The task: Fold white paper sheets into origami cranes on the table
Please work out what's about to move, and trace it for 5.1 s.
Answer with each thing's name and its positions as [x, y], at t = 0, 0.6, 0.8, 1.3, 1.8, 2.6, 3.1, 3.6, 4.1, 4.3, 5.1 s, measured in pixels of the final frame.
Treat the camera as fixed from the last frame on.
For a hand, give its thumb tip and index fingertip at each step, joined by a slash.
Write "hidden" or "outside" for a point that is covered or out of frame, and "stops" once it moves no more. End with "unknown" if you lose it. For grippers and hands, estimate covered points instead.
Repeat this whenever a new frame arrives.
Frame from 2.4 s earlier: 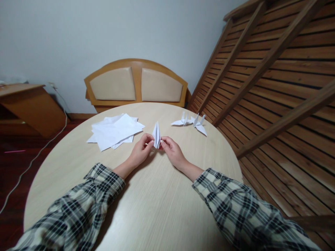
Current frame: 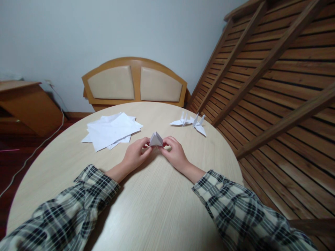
white folded paper crane: [156, 140] [156, 137] [156, 138] [153, 143] [155, 146] [155, 153] [156, 156] [157, 158] [158, 146] [154, 140] [153, 138]
left hand: [151, 148]/[153, 145] [153, 145]/[147, 151] [154, 145]/[150, 137] [153, 143]/[152, 151] [155, 146]/[153, 154] [156, 151]/[156, 158] [157, 152]/[152, 160] [160, 155]/[154, 163] [159, 151]/[158, 154] [155, 146]/[154, 149] [156, 147]/[155, 147]
right hand: [159, 147]/[160, 148] [158, 144]/[161, 154] [157, 145]/[160, 155] [153, 149]/[157, 156] [154, 151]/[152, 151] [154, 151]/[157, 157] [155, 147]/[158, 153] [162, 139]/[164, 155] [164, 137]/[167, 134] [160, 141]/[163, 139] [158, 148]/[157, 142]

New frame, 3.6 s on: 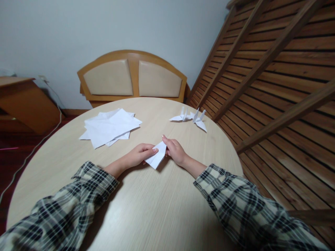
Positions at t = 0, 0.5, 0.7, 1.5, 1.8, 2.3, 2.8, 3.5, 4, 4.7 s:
white folded paper crane: [157, 154] [158, 142] [153, 136] [153, 134] [153, 134] [153, 136] [154, 136] [155, 141] stops
left hand: [160, 151]/[154, 159] [159, 148]/[158, 151] [155, 142]/[154, 145] [156, 143]/[155, 144] [156, 143]/[155, 143] [156, 144]/[155, 142] [156, 146]/[157, 145] [156, 147]/[155, 146] [155, 146]/[158, 144] [155, 142]/[154, 146]
right hand: [162, 135]/[164, 151] [163, 133]/[166, 130] [160, 137]/[163, 135] [158, 144]/[156, 138] [159, 144]/[156, 139] [161, 145]/[157, 144] [161, 146]/[156, 143] [161, 147]/[152, 145] stops

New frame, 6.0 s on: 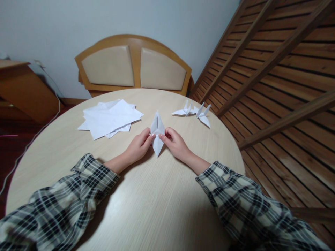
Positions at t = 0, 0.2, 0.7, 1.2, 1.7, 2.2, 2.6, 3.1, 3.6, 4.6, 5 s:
left hand: [154, 135]/[151, 140] [154, 135]/[151, 140] [156, 135]/[152, 143] [158, 137]/[151, 146] [158, 138]/[152, 146] [155, 134]/[151, 144] [156, 135]/[153, 143] [155, 135]/[150, 128] [155, 135]/[156, 134] [157, 137]/[157, 137] [158, 138]/[161, 136]
right hand: [159, 134]/[162, 138] [159, 134]/[165, 139] [161, 133]/[167, 139] [158, 137]/[157, 136] [158, 137]/[156, 137] [161, 132]/[165, 143] [161, 132]/[168, 141] [160, 134]/[160, 132] [155, 141]/[159, 133] [163, 134]/[166, 128] [161, 136]/[163, 128]

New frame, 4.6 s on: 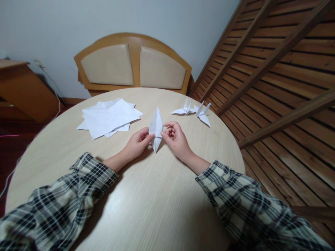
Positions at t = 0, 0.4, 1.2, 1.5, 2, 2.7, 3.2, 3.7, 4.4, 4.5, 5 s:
white folded paper crane: [157, 130] [158, 132] [158, 132] [158, 133] [157, 134] [158, 134] [156, 133] [156, 132] [158, 134] [159, 135] [164, 144]
left hand: [156, 135]/[157, 136] [157, 136]/[160, 135] [157, 137]/[158, 136] [156, 137]/[158, 135] [156, 138]/[159, 134] [153, 132]/[155, 136] [156, 135]/[155, 135] [154, 134]/[155, 134] [156, 135]/[158, 132] [157, 135]/[159, 132] [162, 144]/[163, 127]
right hand: [162, 133]/[165, 126] [161, 135]/[162, 127] [160, 135]/[158, 133] [161, 135]/[156, 134] [163, 135]/[156, 135] [164, 136]/[156, 136] [163, 135]/[158, 135] [160, 132]/[162, 137] [162, 133]/[166, 138] [162, 133]/[167, 138] [162, 130]/[162, 134]

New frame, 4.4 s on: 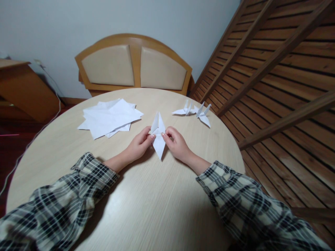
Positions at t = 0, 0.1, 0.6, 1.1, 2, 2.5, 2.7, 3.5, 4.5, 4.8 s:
white folded paper crane: [159, 135] [159, 135] [164, 145] [166, 151] [167, 155] [167, 156] [167, 157] [167, 154] stops
left hand: [156, 136]/[158, 133] [157, 136]/[159, 132] [162, 144]/[163, 128] [155, 133]/[157, 129] [156, 140]/[156, 137] [158, 142]/[155, 140] [157, 143]/[154, 140] [154, 140]/[155, 140] [158, 142]/[155, 147] [156, 139]/[154, 143]
right hand: [162, 134]/[166, 139] [162, 133]/[167, 139] [162, 131]/[162, 134] [157, 137]/[156, 143] [156, 142]/[153, 148] [155, 142]/[159, 149] [155, 141]/[160, 149] [158, 137]/[160, 143] [158, 138]/[163, 144] [158, 135]/[162, 141]

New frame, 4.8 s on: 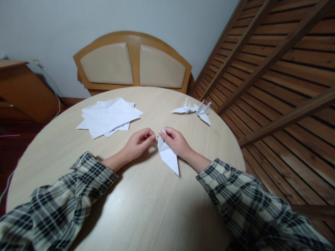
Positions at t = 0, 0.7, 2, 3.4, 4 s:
white folded paper crane: [167, 152] [162, 142] [156, 136] [158, 131] [157, 137]
left hand: [155, 137]/[154, 141] [156, 135]/[155, 138] [153, 131]/[150, 140] [148, 125]/[146, 133] [150, 129]/[144, 137]
right hand: [158, 133]/[161, 139] [167, 124]/[161, 133] [160, 132]/[157, 129] [168, 124]/[165, 119] [166, 128]/[163, 122]

